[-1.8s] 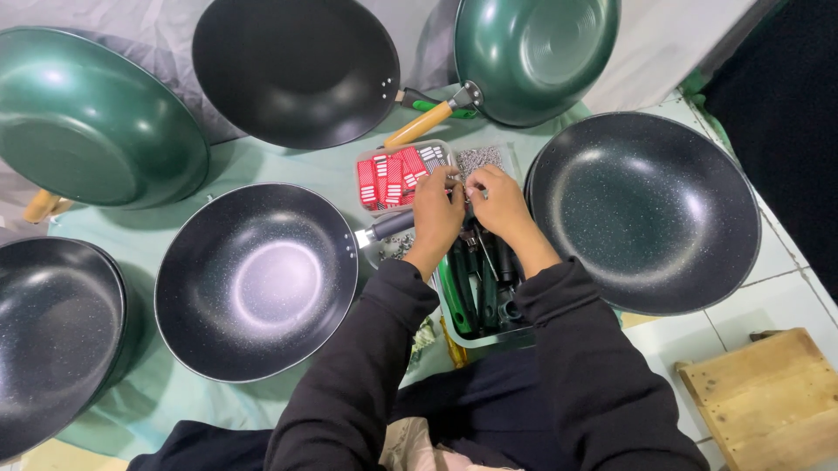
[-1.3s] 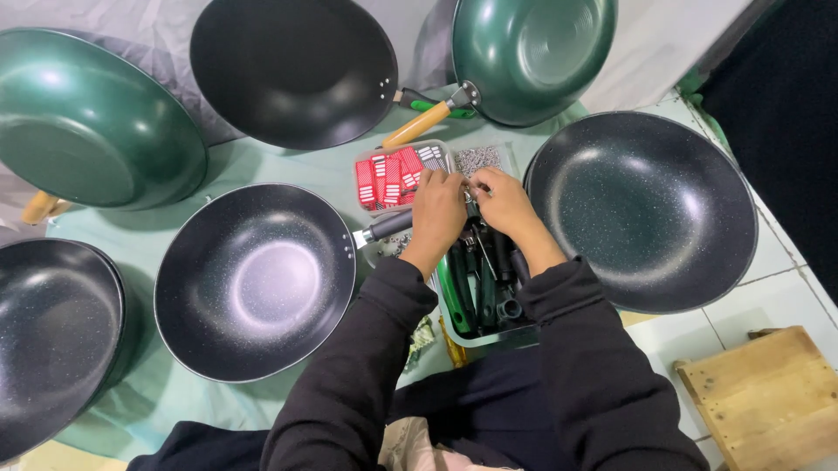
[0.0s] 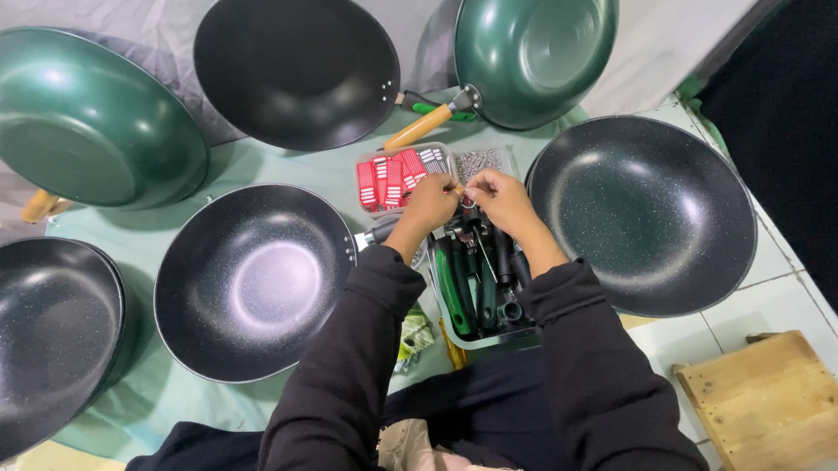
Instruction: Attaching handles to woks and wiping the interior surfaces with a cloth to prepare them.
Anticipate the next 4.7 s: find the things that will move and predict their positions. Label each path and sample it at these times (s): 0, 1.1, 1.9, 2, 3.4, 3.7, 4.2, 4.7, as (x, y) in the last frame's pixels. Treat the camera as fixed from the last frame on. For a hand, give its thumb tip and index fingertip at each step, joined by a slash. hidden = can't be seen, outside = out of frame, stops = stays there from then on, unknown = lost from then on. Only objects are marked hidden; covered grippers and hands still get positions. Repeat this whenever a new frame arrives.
red checkered tag with metal ring: hidden hidden hidden hidden hidden (469, 207) (473, 222) (487, 246)
left hand: (461, 193)/(463, 194) (462, 192)/(462, 191) (460, 190)/(459, 190) (461, 191)/(460, 191) (458, 190)/(461, 186) (452, 211)/(458, 203) (470, 235)/(453, 223) (489, 263)/(488, 263)

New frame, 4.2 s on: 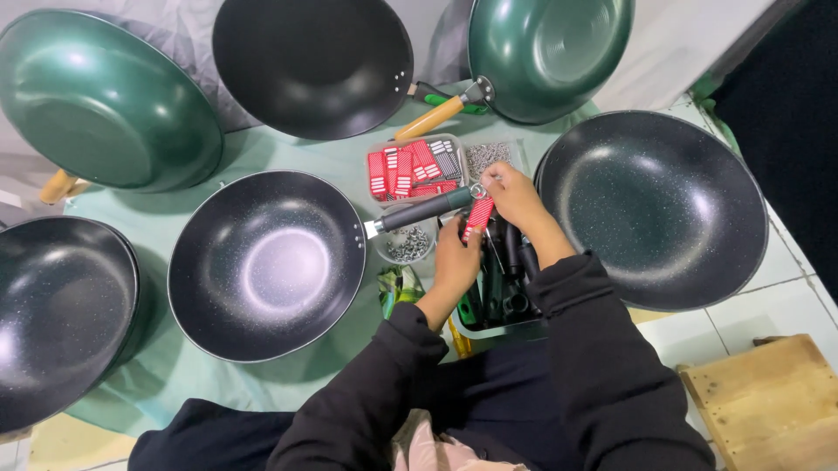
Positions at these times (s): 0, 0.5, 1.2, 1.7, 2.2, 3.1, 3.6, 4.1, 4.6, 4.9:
green patterned cloth: (401, 293) (401, 293) (342, 342) (313, 384) outside (107, 262) (110, 326) (120, 259) (169, 331) (173, 265)
red checkered tag with metal ring: (479, 216) (493, 240) (477, 235) (478, 243) (479, 255) (473, 258) stops
left hand: (476, 228)/(460, 217) (494, 257)/(493, 257) (443, 327)/(423, 295) (412, 329)/(417, 317) (309, 289)/(304, 261) (264, 270)/(250, 254) (335, 288)/(339, 297) (255, 254)/(258, 247) (330, 310)/(329, 301) (317, 269)/(328, 249)
right hand: (484, 179)/(482, 178) (485, 185)/(484, 184) (477, 199)/(477, 191) (467, 220)/(469, 193) (476, 236)/(476, 211) (474, 237)/(472, 218) (471, 234)/(466, 216) (466, 234)/(462, 217) stops

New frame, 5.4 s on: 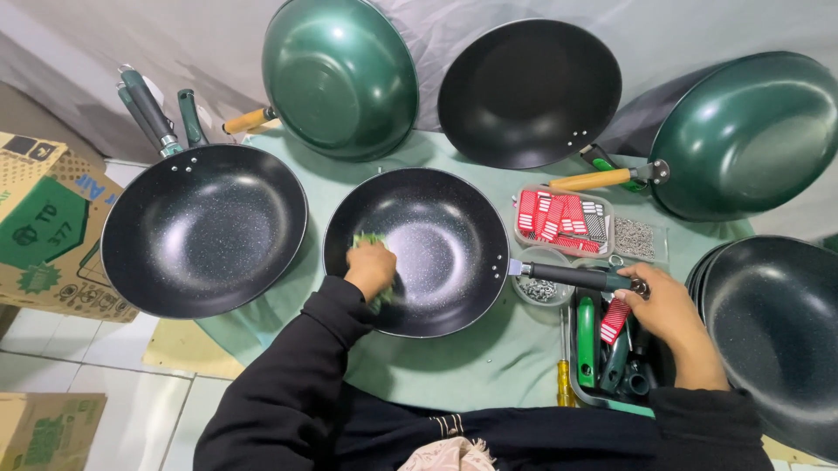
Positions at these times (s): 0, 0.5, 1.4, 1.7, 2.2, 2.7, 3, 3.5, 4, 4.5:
green patterned cloth: (372, 262) (458, 258) (458, 281) (479, 233) (408, 163) (343, 205) (330, 247) (455, 282) (415, 238) (480, 299)
left hand: (383, 281)/(386, 262) (445, 285)/(462, 278) (449, 307)/(464, 292) (468, 266)/(491, 234) (420, 174)/(420, 161) (351, 212)/(348, 190) (357, 264)/(351, 259) (456, 305)/(464, 274) (417, 252)/(419, 232) (488, 310)/(480, 289)
right hand: (622, 294)/(619, 277) (620, 291)/(618, 272) (620, 291)/(618, 271) (620, 290)/(618, 270) (614, 285)/(617, 274) (614, 278)/(618, 269) stops

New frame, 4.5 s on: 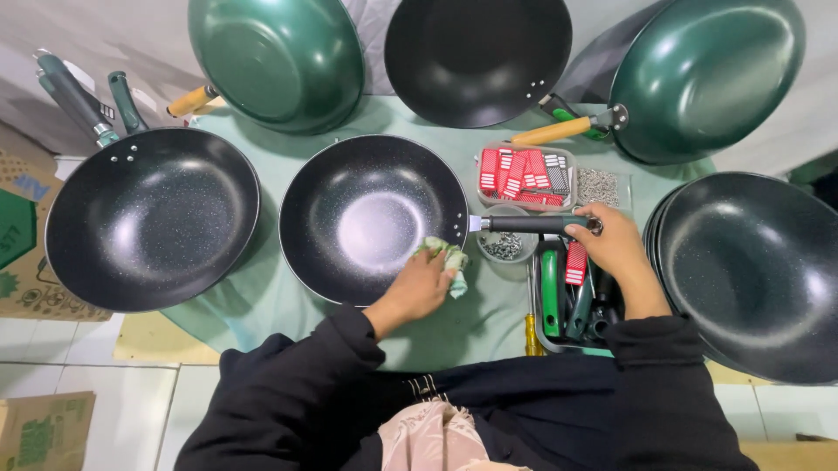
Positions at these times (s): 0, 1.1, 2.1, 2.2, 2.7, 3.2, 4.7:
black speckled wok with dark handle: (375, 222) (368, 217) (371, 218) (370, 217) (367, 217) (374, 222) (384, 246)
green patterned cloth: (444, 262) (489, 213) (495, 211) (483, 213) (467, 211) (419, 138) (288, 217)
left hand: (452, 272)/(444, 252) (491, 242)/(505, 224) (490, 234)/(509, 219) (471, 239)/(488, 224) (455, 239)/(475, 222) (431, 158)/(434, 135) (294, 233)/(294, 207)
right hand: (572, 229)/(576, 212) (596, 206)/(590, 212) (607, 204)/(594, 209) (607, 205)/(595, 209) (605, 205)/(597, 205) (589, 221)/(594, 215) (570, 234)/(582, 223)

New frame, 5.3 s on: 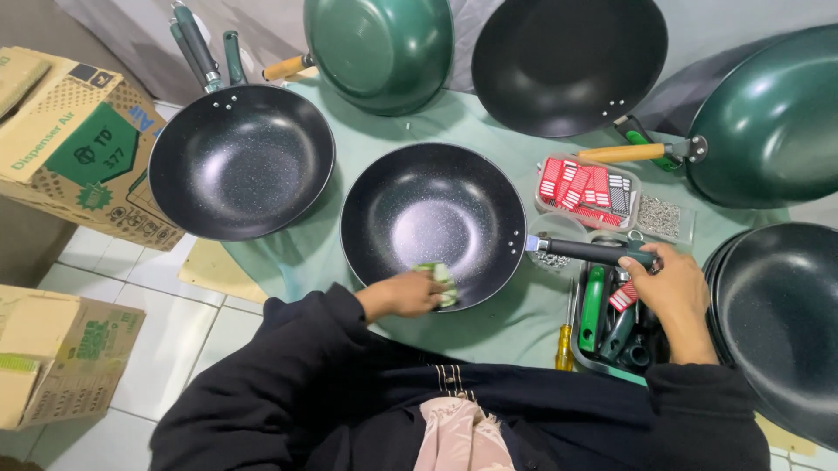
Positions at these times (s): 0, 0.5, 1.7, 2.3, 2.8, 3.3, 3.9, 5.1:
black speckled wok with dark handle: (433, 228) (434, 223) (430, 205) stops
green patterned cloth: (437, 283) (472, 202) (494, 189) (392, 202) (471, 232) (404, 166) (458, 252) (379, 139)
left hand: (442, 296)/(454, 289) (462, 237)/(485, 209) (481, 225)/(506, 195) (403, 218)/(403, 213) (460, 263)/(484, 241) (416, 188)/(417, 174) (456, 273)/(472, 256) (384, 146)/(382, 130)
right hand: (626, 259)/(642, 252) (627, 259)/(643, 251) (615, 245)/(633, 238) stops

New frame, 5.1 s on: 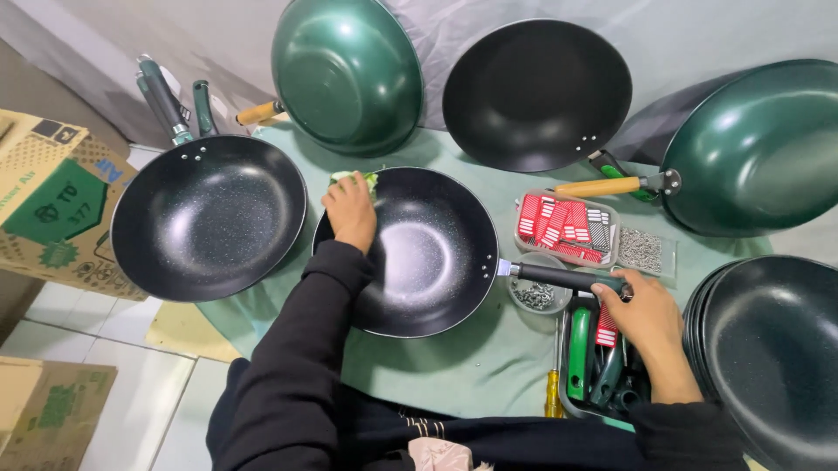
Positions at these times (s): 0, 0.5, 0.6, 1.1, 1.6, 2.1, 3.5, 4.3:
green patterned cloth: (354, 183) (325, 231) (317, 244) (410, 313) (455, 236) (379, 243) (371, 250) (498, 232)
left hand: (359, 191)/(357, 175) (343, 245)/(321, 222) (335, 254)/(320, 242) (398, 314)/(393, 313) (455, 266)/(463, 241) (394, 249)/(382, 257) (385, 266)/(381, 256) (485, 264)/(512, 241)

